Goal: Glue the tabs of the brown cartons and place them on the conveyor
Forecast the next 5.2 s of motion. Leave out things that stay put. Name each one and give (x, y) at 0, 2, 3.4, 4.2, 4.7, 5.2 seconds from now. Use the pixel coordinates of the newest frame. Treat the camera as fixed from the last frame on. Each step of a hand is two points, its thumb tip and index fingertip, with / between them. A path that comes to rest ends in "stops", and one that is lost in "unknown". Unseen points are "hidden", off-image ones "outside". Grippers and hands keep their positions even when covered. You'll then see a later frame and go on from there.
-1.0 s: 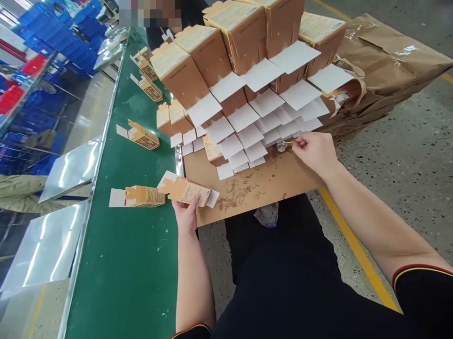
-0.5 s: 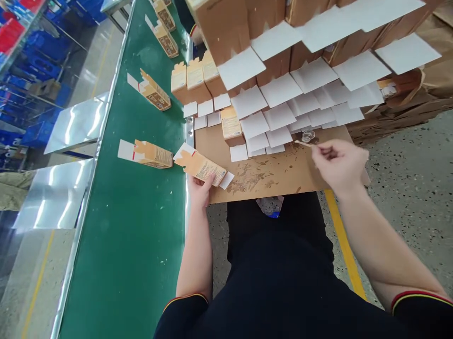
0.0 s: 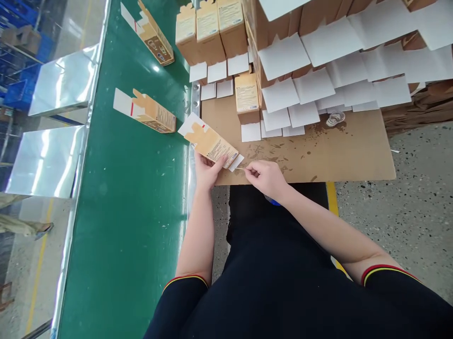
thin glue swab: (241, 169) (312, 160) (282, 156) (319, 158) (351, 154) (342, 147)
brown carton with white flaps: (211, 144) (158, 103) (158, 103) (158, 103) (158, 103) hidden
brown carton with white flaps: (247, 97) hidden (234, 142) (136, 178) (114, 155) (114, 155)
right hand: (246, 171)/(251, 178) (320, 163)/(318, 171) (290, 160)/(287, 168) (329, 164)/(325, 170) (363, 161)/(354, 167) (350, 155)/(344, 163)

